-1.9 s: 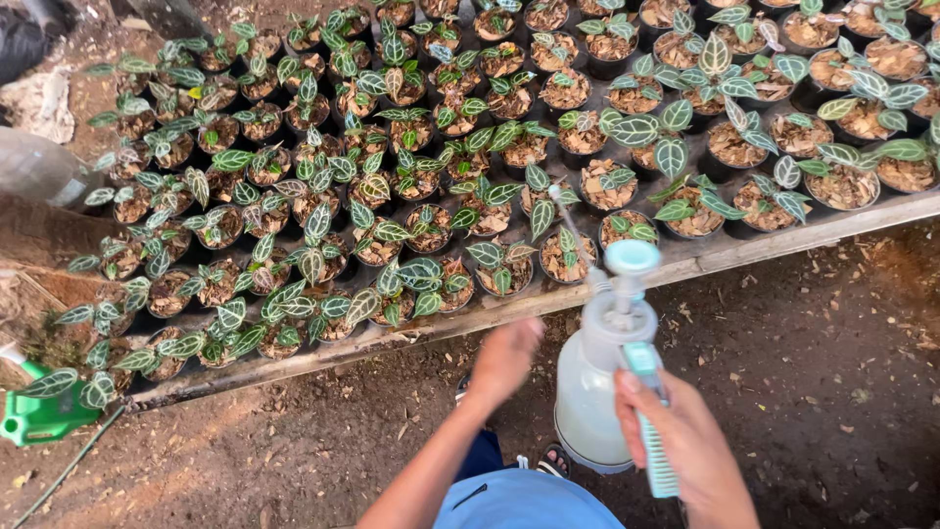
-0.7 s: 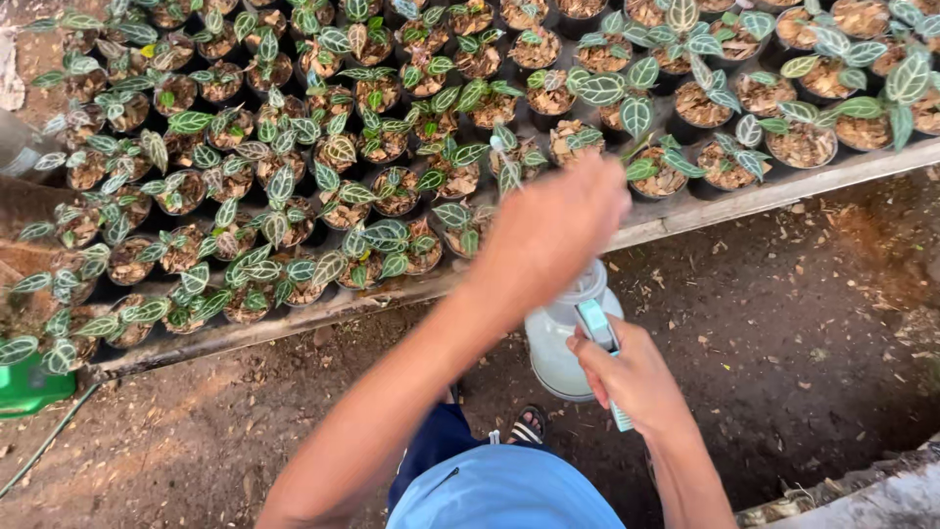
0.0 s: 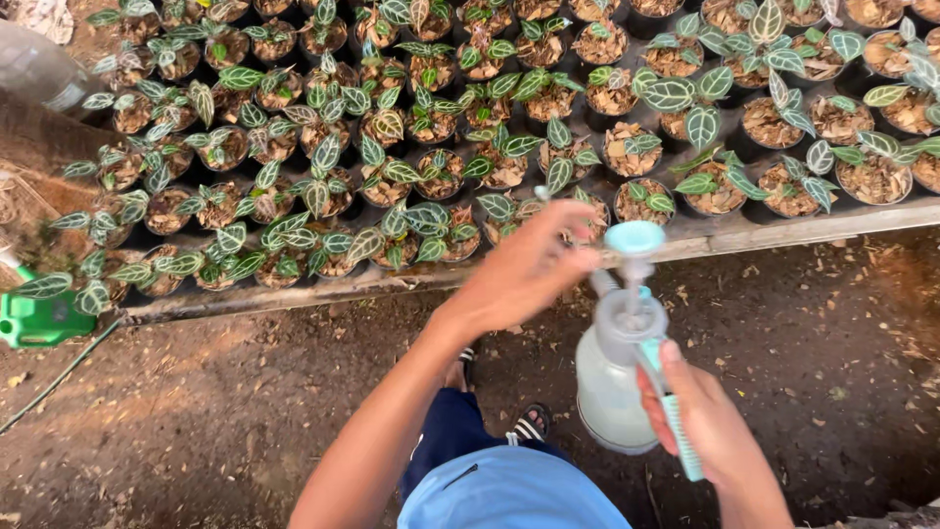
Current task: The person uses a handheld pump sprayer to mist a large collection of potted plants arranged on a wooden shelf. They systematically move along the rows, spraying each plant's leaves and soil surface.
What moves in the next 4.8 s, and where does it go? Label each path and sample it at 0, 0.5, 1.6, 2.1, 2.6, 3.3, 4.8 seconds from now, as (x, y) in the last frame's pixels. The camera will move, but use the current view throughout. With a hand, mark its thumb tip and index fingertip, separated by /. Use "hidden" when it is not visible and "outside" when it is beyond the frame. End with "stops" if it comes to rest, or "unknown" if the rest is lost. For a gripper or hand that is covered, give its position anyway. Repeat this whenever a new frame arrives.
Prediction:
white and teal pump sprayer: (623, 353) (607, 382) (606, 358) (596, 354) (628, 361) (640, 362) (635, 317)
left hand: (580, 266)/(579, 227) (488, 330)/(488, 328) (499, 223)/(513, 219) (495, 231)/(502, 224) (518, 240)/(522, 232) (558, 210)/(566, 211) (557, 211)/(552, 206)
right hand: (669, 340)/(642, 391) (639, 385)/(640, 432) (628, 364)/(628, 403) (614, 361)/(614, 398) (658, 361)/(642, 400) (660, 375)/(649, 412) (658, 328)/(644, 362)

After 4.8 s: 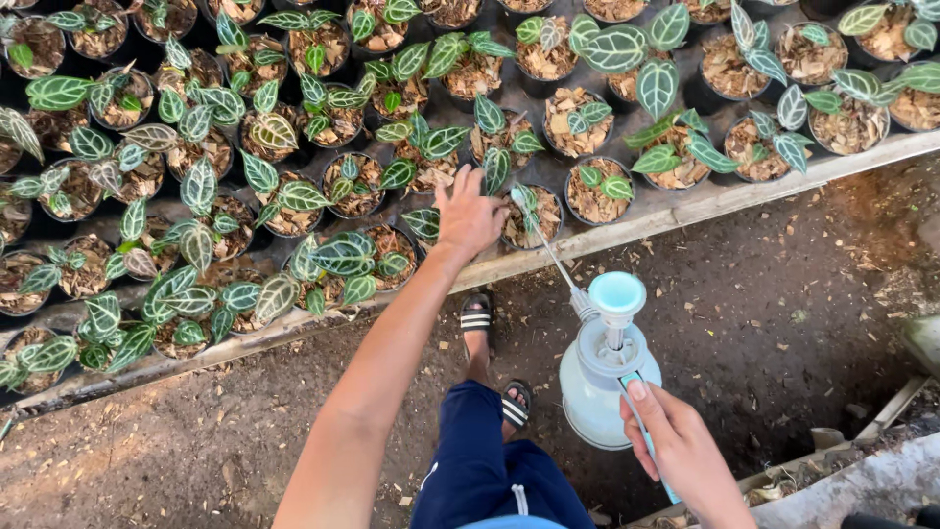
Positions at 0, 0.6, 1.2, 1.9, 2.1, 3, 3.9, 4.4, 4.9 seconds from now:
white and teal pump sprayer: (608, 367) (596, 294) (612, 285) (670, 276) (684, 265) (623, 188) (613, 183) (611, 186) (629, 161)
left hand: (503, 216)/(498, 209) (489, 181)/(484, 159) (499, 127)/(497, 111) (515, 128)/(510, 74) (514, 130)/(501, 79) (443, 94)/(445, 66) (472, 64)/(485, 41) (468, 68)/(476, 62) (443, 21)/(453, 17)
right hand: (637, 385)/(623, 422) (620, 307)/(612, 344) (635, 295)/(630, 332) (694, 297)/(699, 333) (705, 284)/(716, 319) (649, 191)/(656, 231) (634, 185)/(631, 225) (639, 186)/(637, 228) (675, 162)/(671, 178)

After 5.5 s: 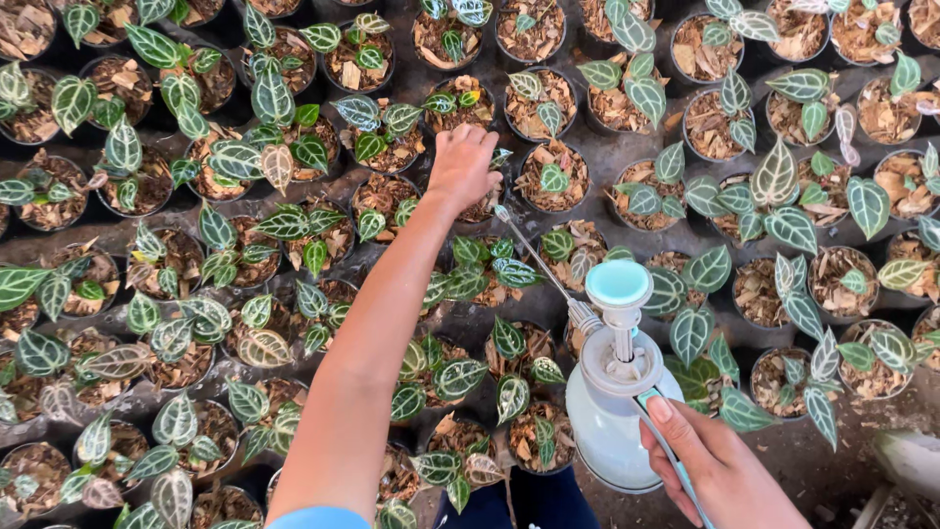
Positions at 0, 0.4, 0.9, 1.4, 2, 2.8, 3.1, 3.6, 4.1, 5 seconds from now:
white and teal pump sprayer: (621, 388) (615, 363) (611, 363) (600, 320) (598, 232) (653, 47) (660, 23) (645, 1) (713, 75) (707, 106)
left hand: (494, 177)/(493, 136) (481, 165)/(489, 128) (436, 166)/(463, 147) (427, 145)/(429, 135) (438, 96)/(448, 76) outside outside outside (485, 1)/(498, 5) (511, 7)/(530, 1)
right hand: (655, 397)/(652, 449) (633, 373)/(641, 418) (639, 373)/(645, 416) (645, 329)/(640, 369) (661, 231)/(645, 276) outside/(699, 18) outside outside outside/(770, 26) (782, 16)/(752, 101)

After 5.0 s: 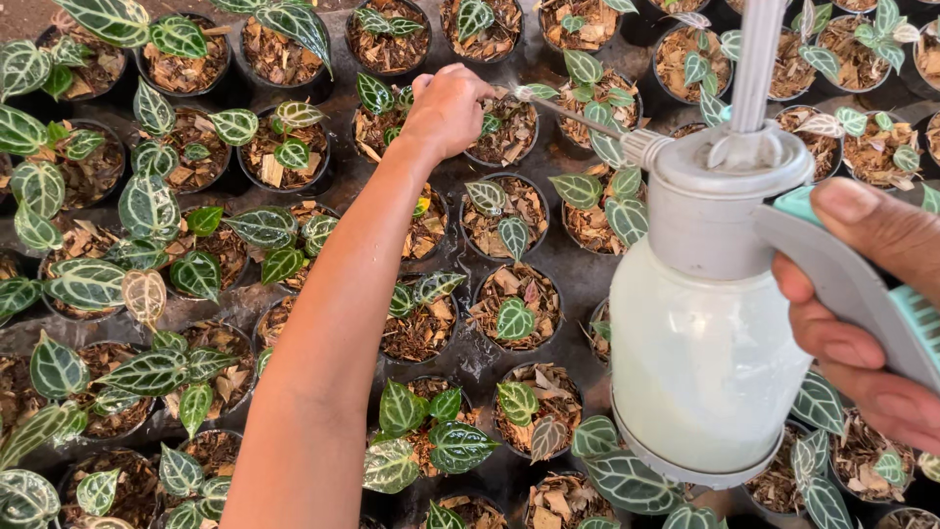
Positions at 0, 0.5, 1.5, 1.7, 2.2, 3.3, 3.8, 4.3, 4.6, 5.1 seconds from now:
white and teal pump sprayer: (714, 294) (742, 333) (741, 453) (731, 443) (773, 459) outside outside outside outside outside
left hand: (471, 108)/(495, 101) (459, 145)/(485, 128) (462, 218)/(481, 205) (470, 215)/(485, 204) (490, 246)/(508, 224) (504, 357)/(522, 308) (511, 306)/(516, 301) (539, 255)/(525, 248) (544, 245)/(530, 247) (559, 276)/(551, 258)
right hand: (825, 197)/(779, 299) (853, 265)/(821, 346) (831, 408)/(838, 491) (818, 396)/(820, 478) (852, 407)/(856, 492) outside outside outside outside outside

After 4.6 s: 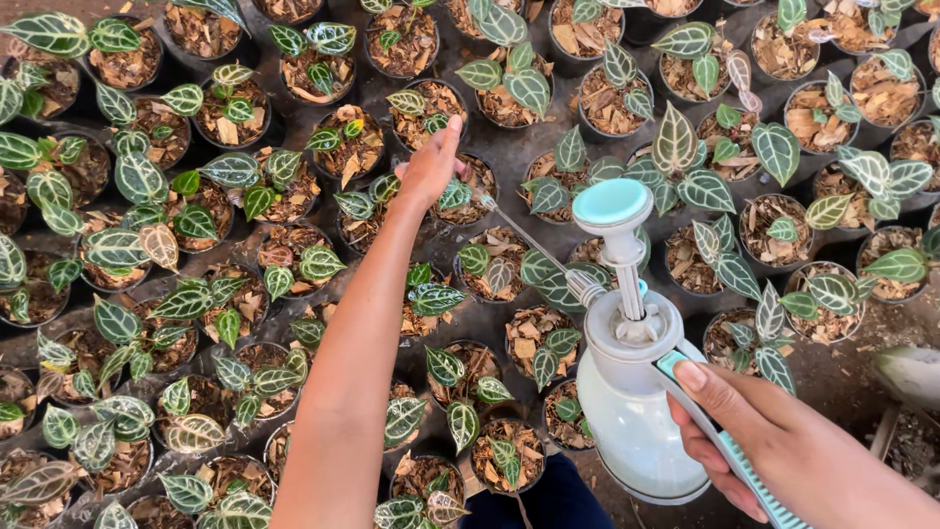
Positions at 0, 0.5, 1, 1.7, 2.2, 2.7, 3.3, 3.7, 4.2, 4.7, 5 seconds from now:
white and teal pump sprayer: (643, 375) (634, 393) (644, 501) outside (620, 526) outside outside outside outside outside outside
left hand: (456, 119)/(457, 134) (468, 135)/(469, 132) (466, 305)/(475, 290) (474, 286)/(489, 256) (478, 295)/(491, 267) (506, 304)/(521, 283) (459, 279)/(475, 264) (464, 273)/(476, 240) (471, 268)/(471, 234) (520, 364)/(520, 356) (533, 369)/(541, 359)
right hand: (690, 381)/(694, 425) (685, 404)/(683, 442) (709, 527)/outside outside outside outside outside outside outside outside outside

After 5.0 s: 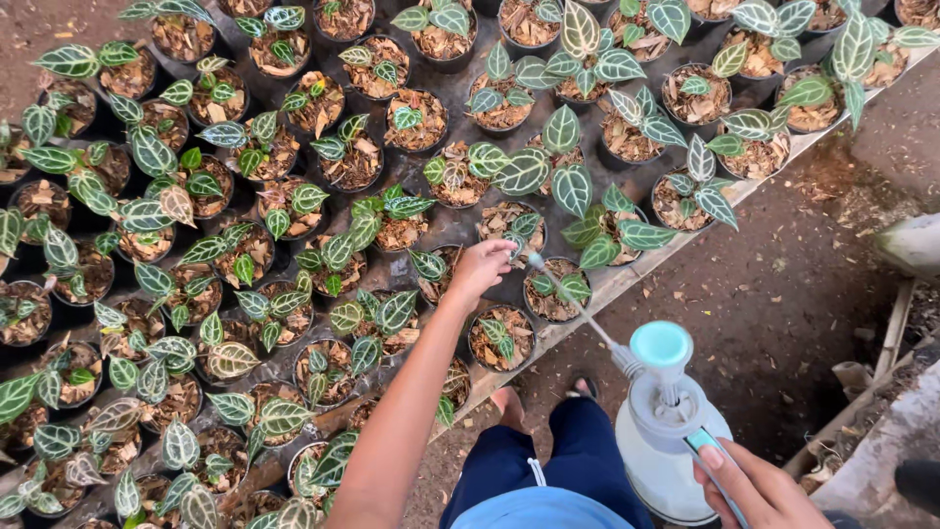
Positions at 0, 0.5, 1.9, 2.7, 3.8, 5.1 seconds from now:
white and teal pump sprayer: (670, 423) (665, 419) (755, 479) (854, 498) (743, 437) (777, 431)
left hand: (506, 256)/(513, 249) (488, 225)/(499, 222) (561, 313)/(560, 292) (600, 324)/(602, 301) (580, 234)/(577, 228) (634, 231)/(634, 219)
right hand: (713, 449)/(702, 458) (678, 445)/(690, 483) (782, 512)/outside (894, 517)/outside (775, 459)/(768, 490) (798, 447)/(792, 488)

